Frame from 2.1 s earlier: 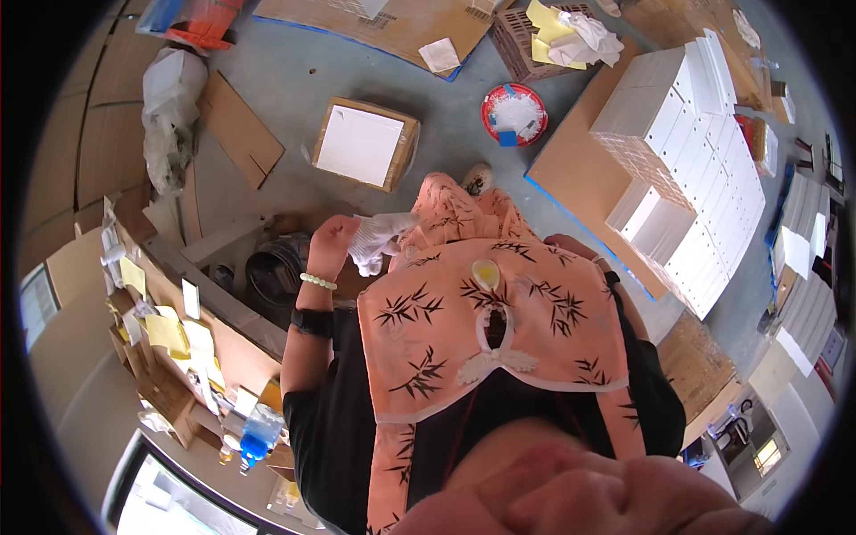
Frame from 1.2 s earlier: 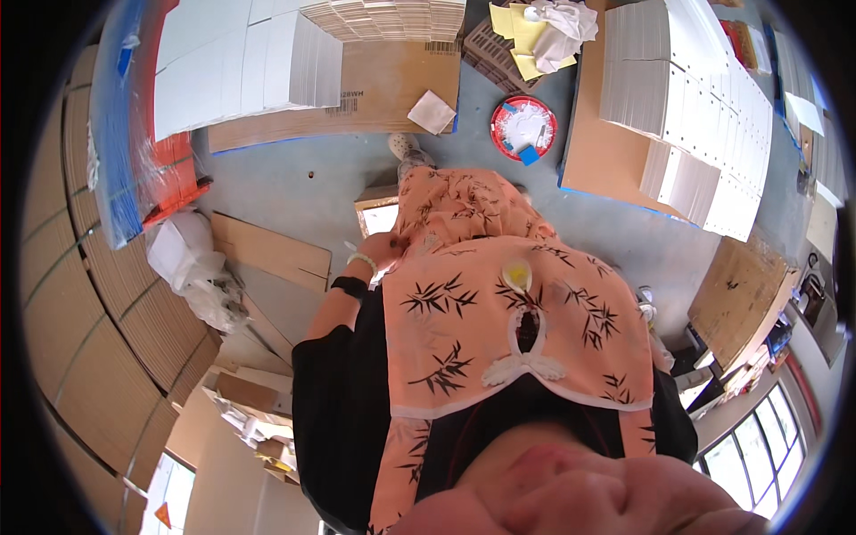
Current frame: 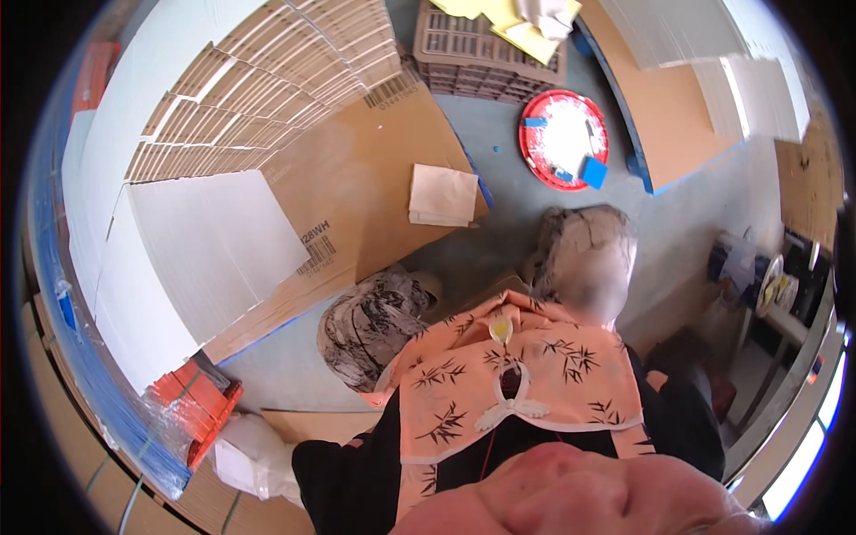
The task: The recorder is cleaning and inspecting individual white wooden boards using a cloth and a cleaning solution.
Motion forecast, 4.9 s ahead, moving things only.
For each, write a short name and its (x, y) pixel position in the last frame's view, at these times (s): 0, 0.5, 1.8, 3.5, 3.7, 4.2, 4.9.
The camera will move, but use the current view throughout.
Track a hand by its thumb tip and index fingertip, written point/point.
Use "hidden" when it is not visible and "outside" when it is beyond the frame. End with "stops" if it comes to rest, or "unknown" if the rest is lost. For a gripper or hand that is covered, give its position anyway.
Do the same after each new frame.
left hand: (420, 440)/(416, 433) (400, 519)/(403, 507) (456, 307)/(456, 290) (440, 295)/(445, 285) (450, 286)/(437, 277) (434, 283)/(448, 261) (424, 326)/(433, 297)
right hand: (611, 380)/(607, 372) (648, 460)/(628, 460) (458, 373)/(457, 368) (415, 378)/(424, 363) (429, 352)/(436, 339) (444, 374)/(434, 367) (521, 285)/(509, 264)

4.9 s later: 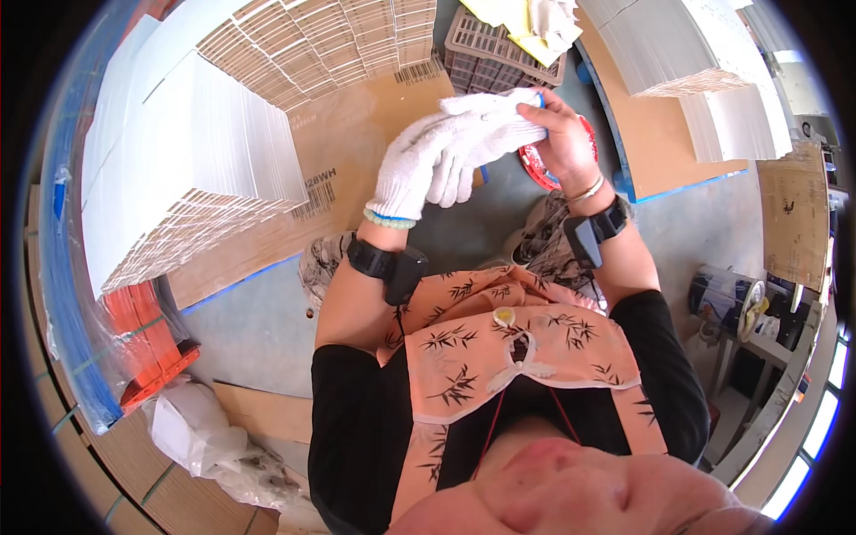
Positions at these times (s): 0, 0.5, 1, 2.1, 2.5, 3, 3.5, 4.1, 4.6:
left hand: (439, 132)/(450, 117) (481, 136)/(482, 144) (480, 152)/(478, 168) (508, 163)/(492, 170) (506, 191)/(484, 194) (502, 185)/(485, 189) (486, 179)/(475, 178) (501, 199)/(497, 201) (496, 198)/(482, 186)
right hand: (523, 104)/(514, 93) (479, 150)/(472, 131) (509, 138)/(507, 125) (492, 145)/(487, 140) (485, 134)/(471, 124) (465, 181)/(455, 172) (467, 185)/(462, 173) (465, 204)/(453, 181) (470, 190)/(478, 185)

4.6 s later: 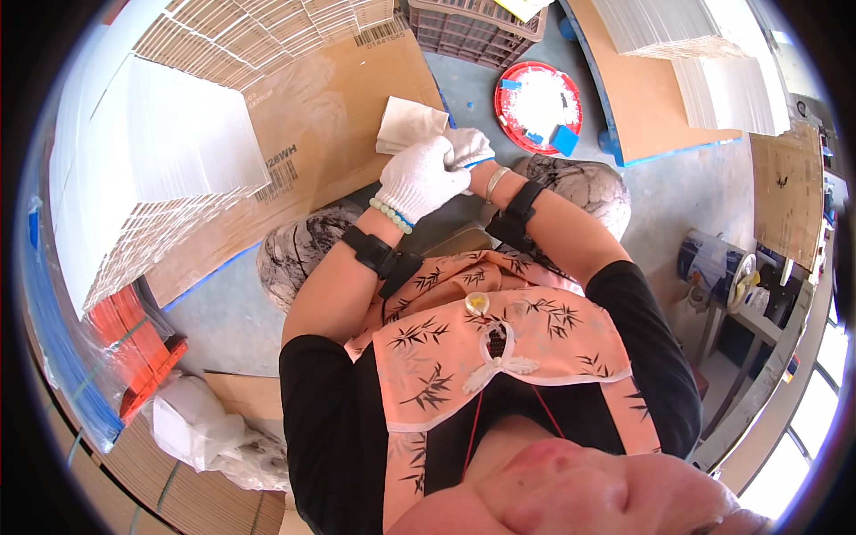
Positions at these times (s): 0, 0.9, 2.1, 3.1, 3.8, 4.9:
white board with two holes: hidden hidden (93, 188) (112, 144) (106, 161) (329, 303)
folded beige cloth: (409, 124) (409, 124) (409, 124) (415, 131) (429, 91) (316, 170)
left hand: (463, 179)/(445, 166) (485, 209)/(487, 214) (119, 229)/(97, 243) (140, 196)/(109, 205) (131, 189)/(105, 193) (287, 346)/(300, 311)
right hand: (436, 166)/(445, 160) (415, 203)/(419, 202) (421, 109)/(428, 102) (445, 115)/(446, 109) (451, 85)/(446, 84) (354, 270)/(319, 264)

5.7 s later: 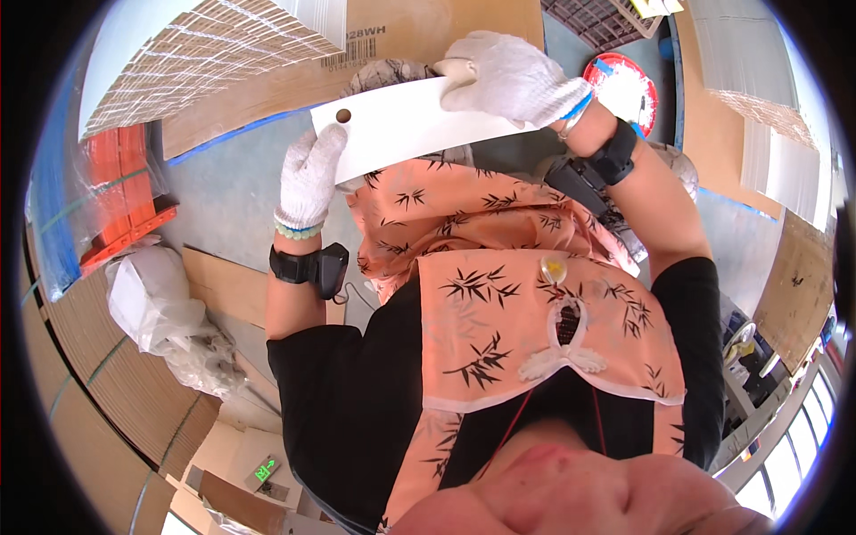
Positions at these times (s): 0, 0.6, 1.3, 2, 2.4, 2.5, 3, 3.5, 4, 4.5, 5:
white board with two holes: (421, 120) (428, 133) (434, 129) (430, 128) (440, 67) (446, 67) (438, 43) (398, 6) (551, 120) (584, 22) outside
folded beige cloth: (457, 70) (485, 82) (483, 81) (500, 120) (537, 115) (547, 86) (545, 57) (593, 162) outside outside outside
left hand: (337, 130)/(351, 122) (336, 133)/(352, 125) (343, 126)/(355, 119) (339, 108)/(368, 93) (419, 65)/(436, 59) (409, 52)/(431, 44) (354, 20)/(387, 4) (340, 27)/(351, 4) (517, 77)/(531, 46) outside outside
right hand: (457, 84)/(462, 75) (481, 100)/(485, 94) (483, 107)/(495, 98) (473, 124)/(475, 112) (524, 78)/(502, 70) (555, 98)/(538, 69) (545, 136)/(514, 111) (639, 178)/(609, 146) outside outside unknown

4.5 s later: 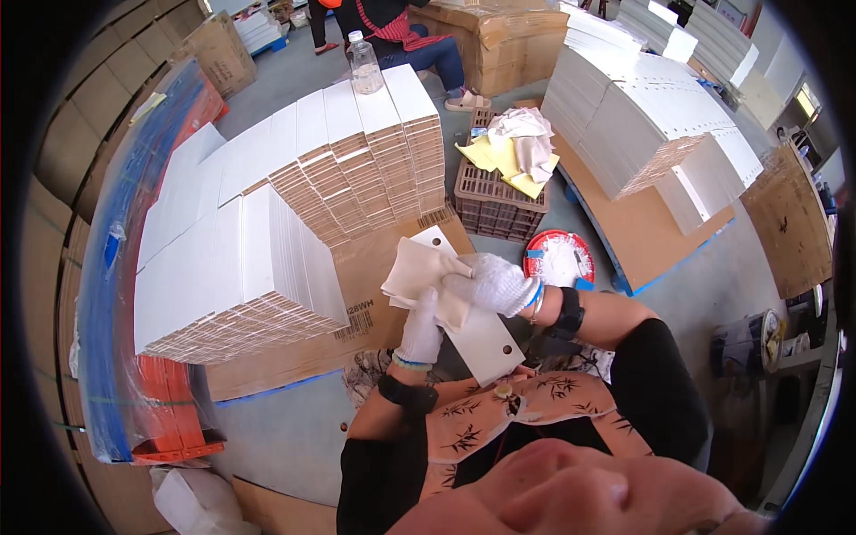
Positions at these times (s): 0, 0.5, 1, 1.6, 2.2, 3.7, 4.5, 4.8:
white board with two holes: (464, 308) (395, 268) (380, 267) (365, 237) (348, 238) (406, 234) stops
folded beige cloth: (425, 278) (366, 249) (356, 246) (330, 243) (310, 244) (375, 240) stops
clear plastic bottle: (364, 64) (364, 64) (364, 64) (364, 64) (364, 72) (463, 216) (443, 231) (444, 231)
left hand: (430, 289)/(445, 279) (364, 258)/(382, 241) (351, 251)/(363, 238) (351, 249)/(358, 240) (331, 244)/(334, 241) (397, 257)/(399, 242) stops
right hand: (447, 280)/(448, 273) (414, 154)/(414, 165) (367, 207)/(371, 215) (349, 187)/(352, 193) (356, 58)/(373, 49) (468, 232)/(456, 197) (461, 232)/(436, 210) (459, 231)/(435, 208)

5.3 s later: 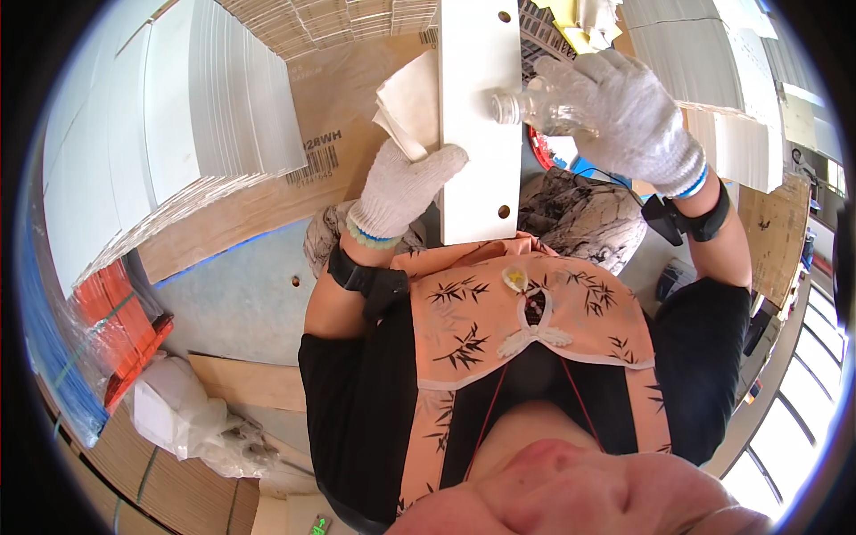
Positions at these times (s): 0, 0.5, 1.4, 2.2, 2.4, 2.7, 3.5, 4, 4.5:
white board with two holes: (480, 115) (474, 121) (474, 101) (433, 50) (431, 45) (428, 40) (500, 105) (579, 258) (633, 302)
folded beige cloth: (408, 106) (403, 108) (388, 98) (351, 64) (354, 60) (359, 55) (408, 112) (510, 249) (589, 316)
clear plastic bottle: (546, 107) (549, 121) (547, 140) (587, 22) outside outside outside stops
left hand: (458, 152)/(457, 130) (451, 155)/(454, 138) (449, 157)/(446, 102) (418, 92)/(408, 61) (417, 87)/(402, 62) (415, 78)/(402, 59) (473, 175)/(458, 119) (536, 306)/(535, 247) (597, 364)/(602, 303)
right hand: (581, 121)/(546, 67) (592, 132)/(546, 79) (602, 154)/(561, 85) (593, 21)/outside outside outside (543, 122)/(490, 123) (612, 257)/(576, 233) (640, 311)/(630, 292)

